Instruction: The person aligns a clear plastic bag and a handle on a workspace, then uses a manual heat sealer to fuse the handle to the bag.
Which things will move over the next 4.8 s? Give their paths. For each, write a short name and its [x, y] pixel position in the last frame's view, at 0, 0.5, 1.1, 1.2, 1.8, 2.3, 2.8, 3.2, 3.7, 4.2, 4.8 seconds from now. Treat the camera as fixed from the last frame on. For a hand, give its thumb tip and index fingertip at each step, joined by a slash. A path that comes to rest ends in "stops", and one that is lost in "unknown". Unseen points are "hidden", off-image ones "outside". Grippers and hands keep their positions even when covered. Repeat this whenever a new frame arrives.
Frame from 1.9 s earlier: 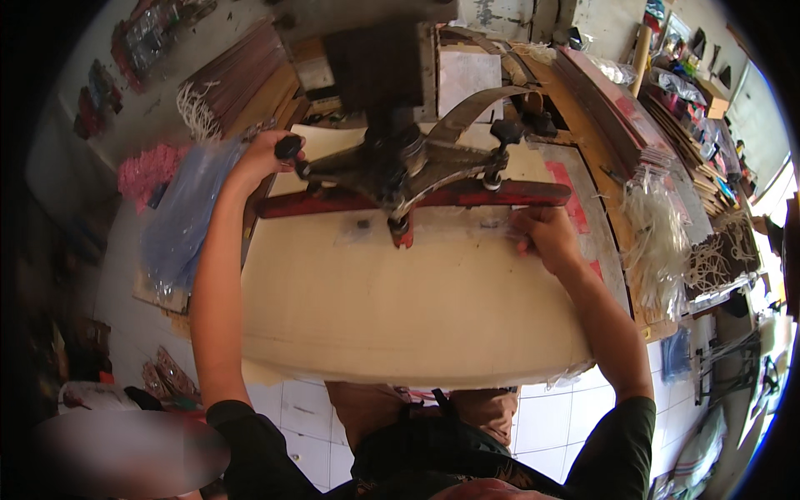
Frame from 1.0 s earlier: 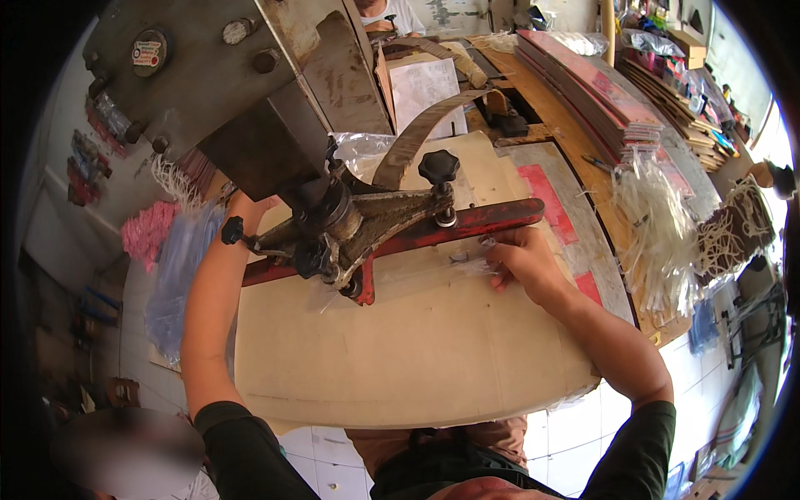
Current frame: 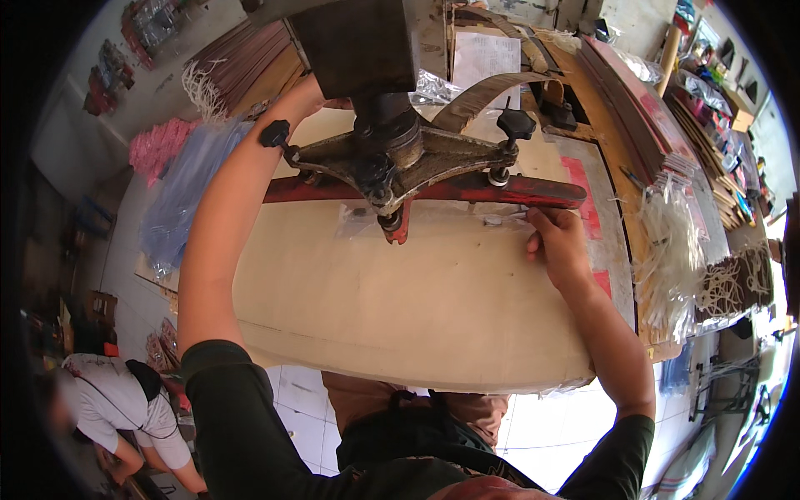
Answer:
left hand: [379, 64]/[377, 64] [330, 79]/[333, 68] [343, 219]/[351, 230] [348, 223]/[352, 228] [349, 232]/[341, 224] [351, 230]/[336, 222] [244, 174]/[246, 192] [346, 127]/[349, 132] [363, 110]/[370, 115] [381, 97]/[387, 101] [362, 98]/[369, 92]

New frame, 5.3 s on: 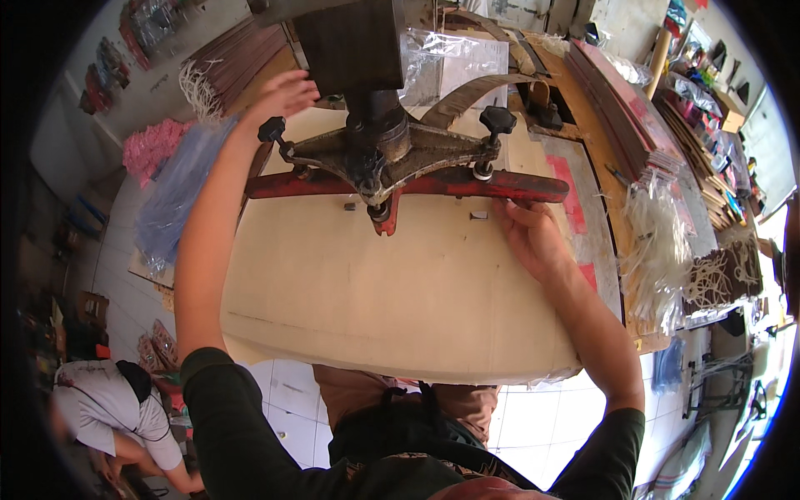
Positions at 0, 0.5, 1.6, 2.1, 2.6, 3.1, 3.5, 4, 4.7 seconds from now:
left hand: [297, 85]/[301, 77] [349, 240]/[347, 206] [351, 223]/[351, 191] [344, 225]/[347, 197] [341, 224]/[345, 198] [342, 225]/[344, 201] stops
right hand: [510, 205]/[508, 181] [517, 203]/[513, 180] [491, 228]/[500, 197] [481, 236]/[499, 202] [483, 239]/[500, 205] stops

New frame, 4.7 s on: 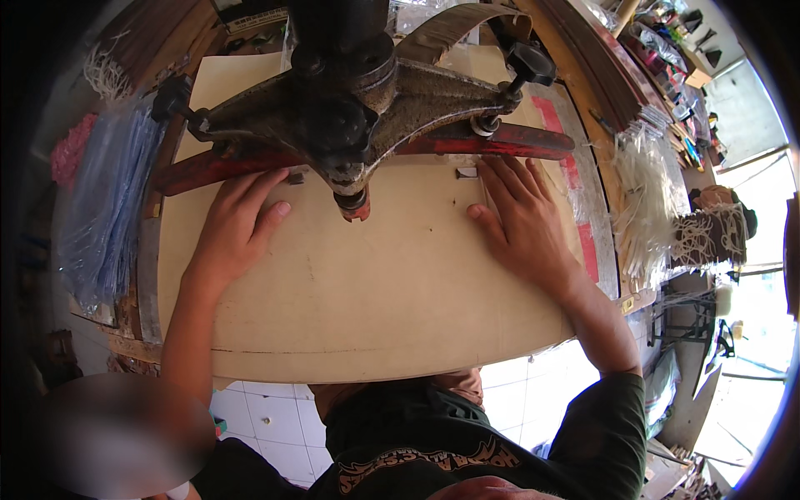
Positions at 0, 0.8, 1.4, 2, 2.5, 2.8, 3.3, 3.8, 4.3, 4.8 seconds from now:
clear plastic bag: [400, 161] [403, 160] [399, 160] [393, 163] [331, 168] [330, 169] [330, 169] [400, 168] stops
left hand: [283, 205]/[275, 172] [284, 205]/[276, 170] [285, 208]/[280, 168] [280, 210]/[280, 170] [287, 216]/[279, 174] stops

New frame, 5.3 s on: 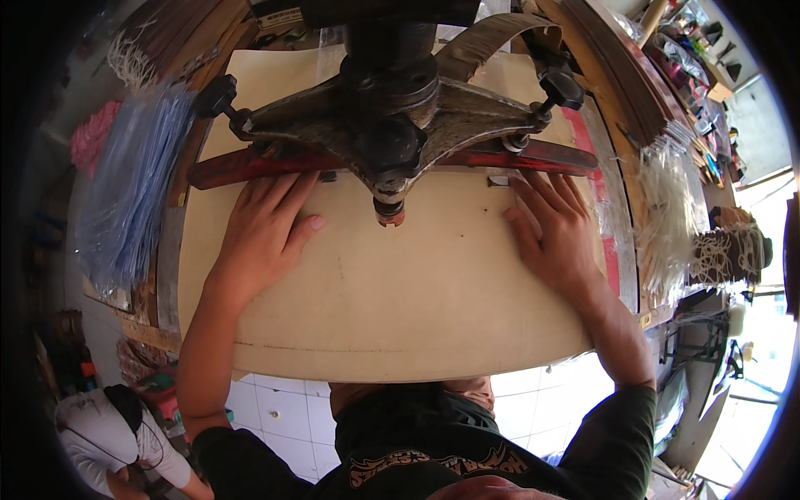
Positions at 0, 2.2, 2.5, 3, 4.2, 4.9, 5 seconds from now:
clear plastic handle strip: hidden [551, 253] [403, 285] [411, 243] [423, 215] stops
left hand: [313, 220]/[308, 176] [442, 354]/[441, 302] [284, 269]/[311, 242] [311, 228]/[321, 217] [372, 214]/[360, 202] [359, 226]/[366, 212] [358, 225]/[365, 215]
right hand: [515, 210]/[522, 182] [602, 238]/[574, 245] [477, 301]/[463, 304] [509, 250]/[502, 243] [469, 221]/[472, 215] [492, 217]/[476, 199] [489, 218]/[475, 201]

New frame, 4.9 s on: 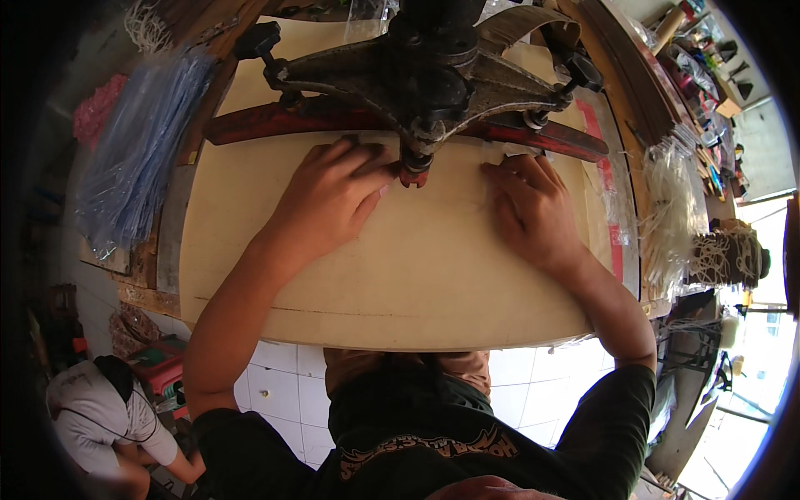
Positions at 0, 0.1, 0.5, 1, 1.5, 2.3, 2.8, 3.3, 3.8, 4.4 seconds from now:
left hand: [376, 189]/[385, 176] [375, 188]/[383, 179] [375, 179]/[381, 173] [380, 172]/[381, 167] [383, 172]/[380, 171] [385, 174]/[383, 169] [376, 183]/[379, 174] [367, 184]/[381, 168] [365, 188]/[388, 158] [365, 188]/[386, 159]

